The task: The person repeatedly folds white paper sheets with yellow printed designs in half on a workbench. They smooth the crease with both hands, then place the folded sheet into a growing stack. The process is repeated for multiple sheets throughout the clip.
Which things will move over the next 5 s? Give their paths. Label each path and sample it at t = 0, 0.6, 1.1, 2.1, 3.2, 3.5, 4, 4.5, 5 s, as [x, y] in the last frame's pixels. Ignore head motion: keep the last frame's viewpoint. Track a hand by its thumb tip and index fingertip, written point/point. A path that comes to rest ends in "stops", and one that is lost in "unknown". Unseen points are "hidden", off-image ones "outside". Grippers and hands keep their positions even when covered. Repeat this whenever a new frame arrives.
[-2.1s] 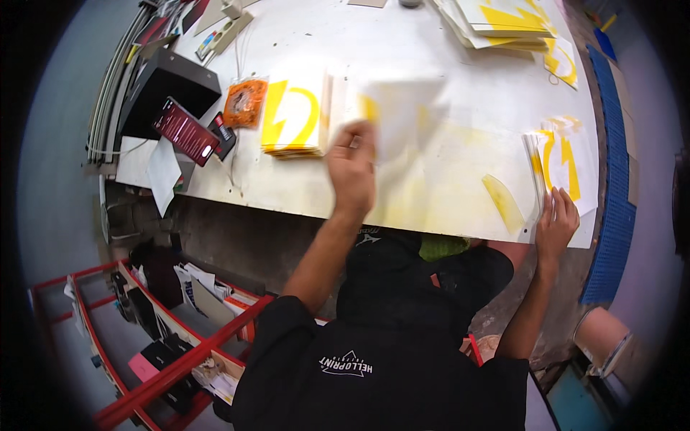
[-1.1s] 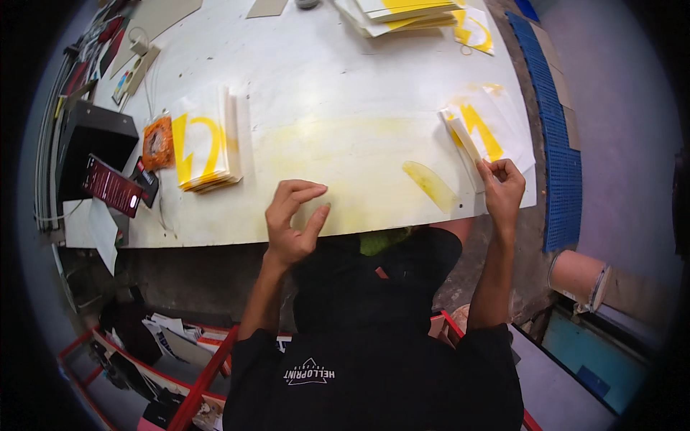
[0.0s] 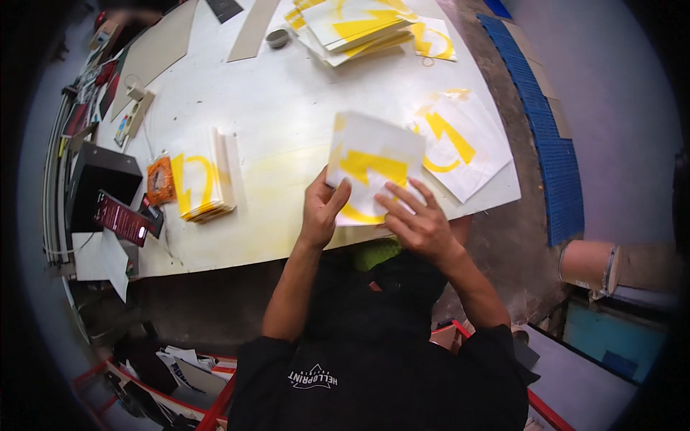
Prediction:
white paper bag with yellow logo: [373, 170] [340, 204] [350, 221] [343, 213] [338, 194] [328, 204] [329, 171] [320, 161] [324, 164]
left hand: [343, 180]/[350, 159] [282, 192]/[303, 190] [294, 201]/[314, 198] [308, 212]/[311, 202] [286, 206]/[255, 186] [287, 195]/[303, 195] [301, 174]/[304, 151] [301, 195]/[274, 177] [326, 211]/[327, 195]
right hand: [385, 222]/[392, 217] [389, 200]/[391, 198] [395, 216]/[399, 214] [376, 225]/[369, 214] [373, 194]/[366, 190] [364, 191]/[361, 197] [370, 193]/[362, 170] [359, 172]/[366, 166] [351, 209]/[348, 192]

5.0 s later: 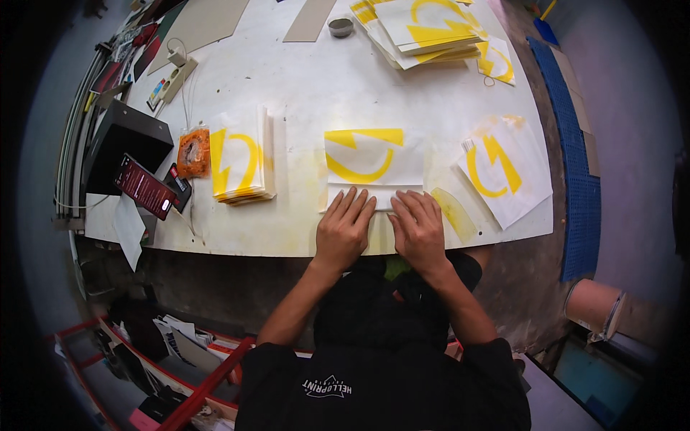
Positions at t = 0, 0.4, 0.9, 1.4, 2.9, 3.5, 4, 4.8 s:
white paper bag with yellow logo: [375, 167] [373, 174] [374, 173] [398, 178] [381, 176] stops
translucent yellow plastic creasing tool: [454, 212] [454, 212] [454, 212] [454, 212] [454, 213] [468, 203] [410, 233] [441, 170]
left hand: [368, 215]/[372, 199] [360, 241]/[353, 207] [346, 239]/[331, 208] [382, 254]/[374, 225] [362, 238]/[333, 154] [371, 241]/[334, 159] [370, 231]/[336, 160] [362, 218]/[360, 181]
right hand: [394, 217]/[395, 200] [385, 230]/[384, 215] [372, 236]/[367, 218] [361, 198]/[363, 166] [452, 220]/[470, 212] [463, 216]/[469, 205] [418, 246]/[422, 234] [411, 207]/[404, 185]

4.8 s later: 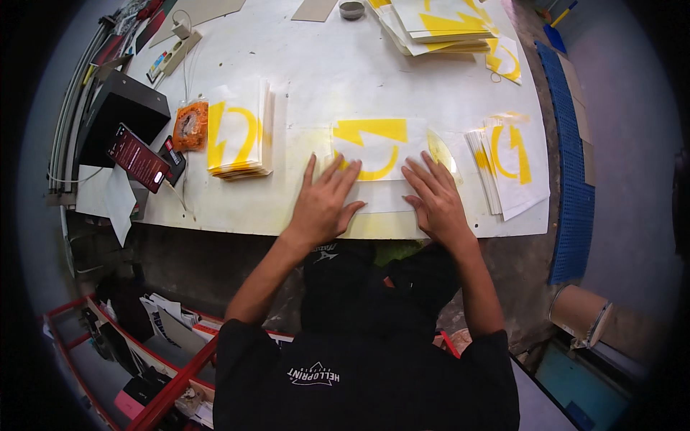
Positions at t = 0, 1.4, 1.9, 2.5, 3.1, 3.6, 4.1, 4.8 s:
white paper bag with yellow logo: [377, 162] [378, 187] [377, 187] [381, 187] [381, 185] [392, 176] [385, 175] [384, 168]
translucent yellow plastic creasing tool: [442, 155] [442, 155] [442, 155] [442, 155] [442, 155] [441, 153] [386, 156] [443, 175]
left hand: [358, 201]/[359, 163] [356, 225]/[359, 209] [341, 228]/[342, 209] [386, 238]/[378, 207] [379, 215]/[366, 167] [382, 206]/[354, 159] [386, 203]/[353, 159] [396, 193]/[366, 167]
right hand: [409, 193]/[404, 170] [402, 226]/[402, 208] [383, 227]/[383, 207] [406, 221]/[412, 201] [383, 161]/[389, 148] [443, 169]/[461, 167] [394, 170]/[396, 152] [447, 192]/[453, 185]

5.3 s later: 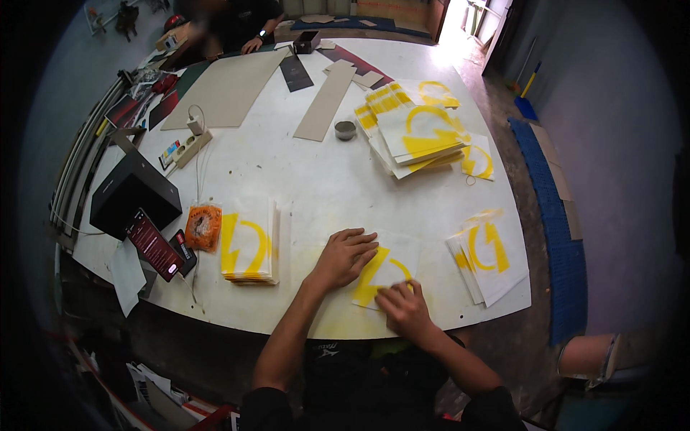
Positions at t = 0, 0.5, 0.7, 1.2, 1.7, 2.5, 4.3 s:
white paper bag with yellow logo: [385, 276] [384, 273] [383, 266] [384, 265] [385, 270] [384, 262] [241, 243]
translucent yellow plastic creasing tool: [386, 290] [389, 329] [390, 327] [392, 308] [393, 305] [445, 288] [436, 288]
left hand: [370, 255]/[375, 244] [370, 264]/[370, 240] [378, 270]/[377, 246] [383, 272]/[381, 247] [382, 286]/[383, 246] [379, 293]/[379, 245] [249, 281]/[242, 277]
right hand: [387, 307]/[380, 300] [411, 332]/[402, 326] [409, 334]/[400, 329] [409, 309]/[401, 305] [413, 307]/[404, 303] [450, 302]/[453, 284] [441, 293]/[452, 279]

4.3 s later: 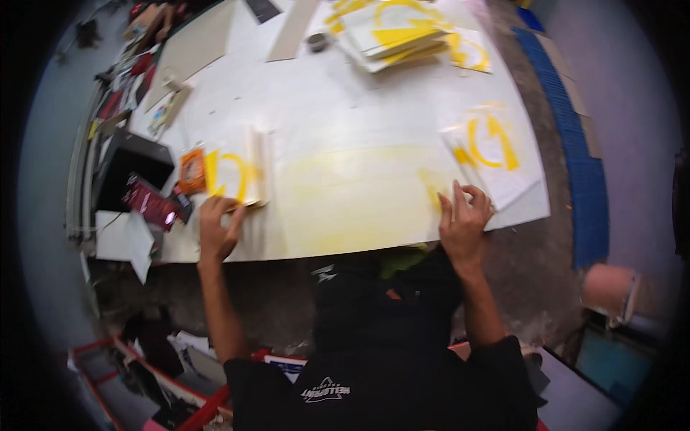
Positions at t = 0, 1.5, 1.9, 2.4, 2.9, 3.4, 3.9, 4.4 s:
white paper bag with yellow logo: [497, 151] [371, 225] [398, 233] [396, 219] [394, 213] [387, 215] [370, 230] [360, 231]
left hand: [242, 210]/[235, 207] [315, 211]/[334, 214] [341, 213]/[354, 217] [330, 230]/[349, 221] [336, 239]/[343, 228] [342, 235]/[345, 226] [340, 241]/[341, 226] [329, 227]/[332, 217]
right hand: [447, 198]/[457, 182] [422, 222]/[423, 221] [446, 230]/[449, 230] [442, 213]/[442, 208] [426, 211]/[428, 207] [427, 215]/[421, 202] [405, 226]/[407, 227] [397, 226]/[395, 226]

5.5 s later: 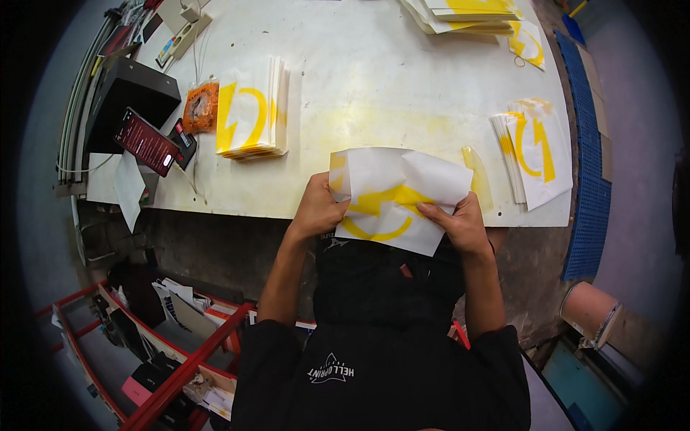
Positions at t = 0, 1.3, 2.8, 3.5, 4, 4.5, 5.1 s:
white paper bag with yellow logo: [397, 200] [407, 181] [395, 134] [388, 145] [384, 147] [412, 148] [411, 148]
left hand: [358, 197]/[368, 182] [358, 183]/[348, 157] [358, 161]/[334, 136] [366, 214]/[366, 183] [350, 219]/[327, 181] [387, 224]/[380, 192] [385, 216]/[379, 192]
right hand: [419, 206]/[417, 191] [439, 193]/[434, 192] [430, 155]/[441, 140] [408, 205]/[410, 189] [382, 212]/[380, 188] [373, 172]/[375, 136] [377, 156]/[372, 116]

